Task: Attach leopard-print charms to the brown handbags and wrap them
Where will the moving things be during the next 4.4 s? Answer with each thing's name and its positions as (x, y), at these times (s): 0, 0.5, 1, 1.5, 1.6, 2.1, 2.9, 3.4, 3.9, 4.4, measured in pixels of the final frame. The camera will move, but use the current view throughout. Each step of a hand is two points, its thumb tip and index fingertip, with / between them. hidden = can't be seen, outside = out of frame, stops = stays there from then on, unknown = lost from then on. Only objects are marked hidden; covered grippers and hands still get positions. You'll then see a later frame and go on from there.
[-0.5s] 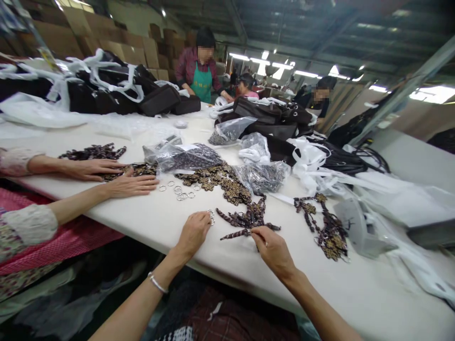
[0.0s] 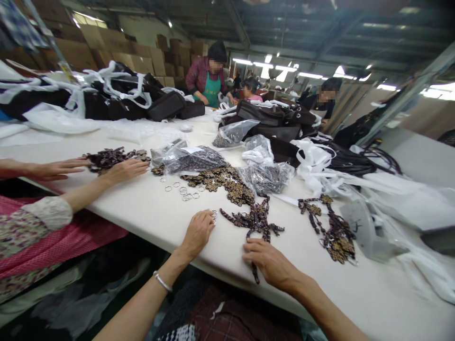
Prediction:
silver key ring: (213, 217) (211, 219) (234, 234) (237, 244) (238, 246) (227, 241) (215, 229) stops
dark braided strap: (254, 267) (255, 243) (259, 253) (258, 260) (258, 261) (260, 257) (248, 237) stops
pile of leopard-print flower charms: (220, 181) (220, 181) (220, 181) (220, 181) (220, 181) (220, 181) (220, 181) (218, 183) (215, 181) (209, 178)
left hand: (212, 223)/(213, 226) (217, 217)/(217, 219) (232, 231)/(233, 235) (237, 241)/(234, 249) (238, 244)/(233, 253) (228, 239)/(226, 249) (216, 231)/(215, 236) (216, 231)/(215, 236) (214, 231)/(214, 236) (212, 233)/(214, 235)
right hand: (254, 257)/(241, 261) (252, 246)/(249, 238) (252, 231)/(248, 234) (250, 244)/(246, 241) (248, 247)/(245, 245) (248, 245)/(247, 244) (240, 196)/(233, 195) (237, 201)/(238, 195) (216, 196)/(228, 183) (204, 179)/(211, 166)

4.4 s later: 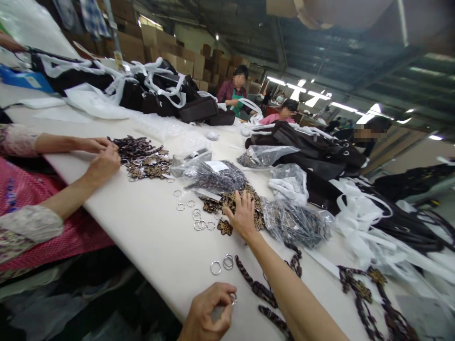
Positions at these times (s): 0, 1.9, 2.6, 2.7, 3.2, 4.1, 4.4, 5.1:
silver key ring: (232, 299) (234, 298) (235, 296) (234, 296) (233, 299) (242, 308) (268, 340) outside
leopard-print flower charm: hidden hidden hidden hidden (288, 301) (301, 305) outside outside
pile of leopard-print flower charms: (233, 208) (231, 199) (239, 203) stops
left hand: (227, 305)/(230, 313) (226, 303)/(233, 309) (231, 303)/(232, 313) (231, 303)/(231, 313) (234, 305)/(231, 312) (242, 308)/(237, 315) (266, 340)/outside outside
right hand: (225, 208)/(237, 192) (251, 215)/(248, 203) (277, 299)/(274, 274) (280, 310)/(279, 281) (295, 295)/(290, 287) (306, 299)/(301, 298) outside/(301, 315) outside

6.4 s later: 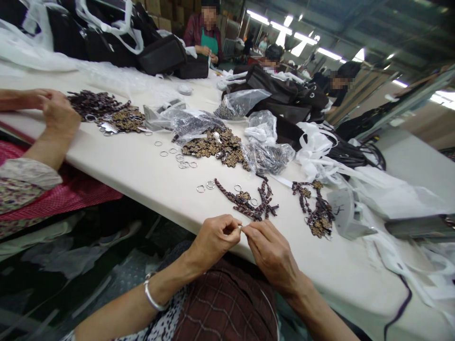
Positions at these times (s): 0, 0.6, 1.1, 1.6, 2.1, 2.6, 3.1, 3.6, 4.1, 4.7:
silver key ring: (240, 227) (243, 237) (245, 235) (245, 235) (249, 241) (247, 234) (245, 236) (254, 249) hidden hidden
leopard-print flower charm: (248, 238) (241, 243) (242, 236) (242, 237) (245, 240) (243, 230) (241, 237) (243, 262) (300, 205) (301, 208)
dark braided strap: (267, 212) (267, 212) (271, 221) (271, 223) (265, 229) (257, 241) (258, 241) (249, 260) (287, 246) (326, 233)
left hand: (237, 231)/(239, 237) (242, 239)/(241, 247) (244, 231)/(242, 238) (246, 232)/(243, 238) (249, 235)/(246, 241) (245, 236)/(246, 241) (241, 236)/(245, 240) (250, 249)/(253, 254) (221, 214)/(223, 216) (225, 222)/(228, 224)
right hand: (249, 237)/(240, 231) (276, 232)/(273, 235) (274, 215)/(267, 207) (281, 221)/(278, 218) (268, 230)/(265, 229) (257, 243)/(251, 238) (251, 237)/(249, 226) (257, 251)/(250, 242) (313, 215)/(307, 213) (257, 202)/(256, 200)

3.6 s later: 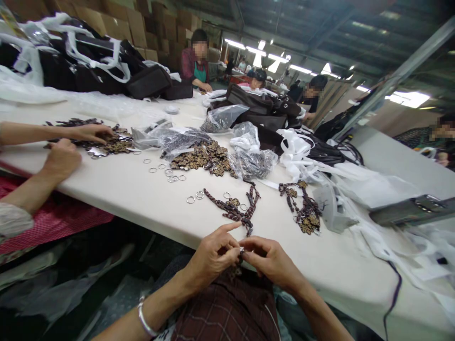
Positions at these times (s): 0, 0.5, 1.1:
leopard-print flower charm: (235, 266) (285, 204) (286, 206)
dark braided strap: (240, 262) (274, 245) (310, 227)
left hand: (236, 250)/(240, 254) (209, 221)/(212, 222) (213, 228)/(217, 230)
right hand: (244, 251)/(239, 245) (292, 211)/(288, 210) (246, 206)/(245, 205)

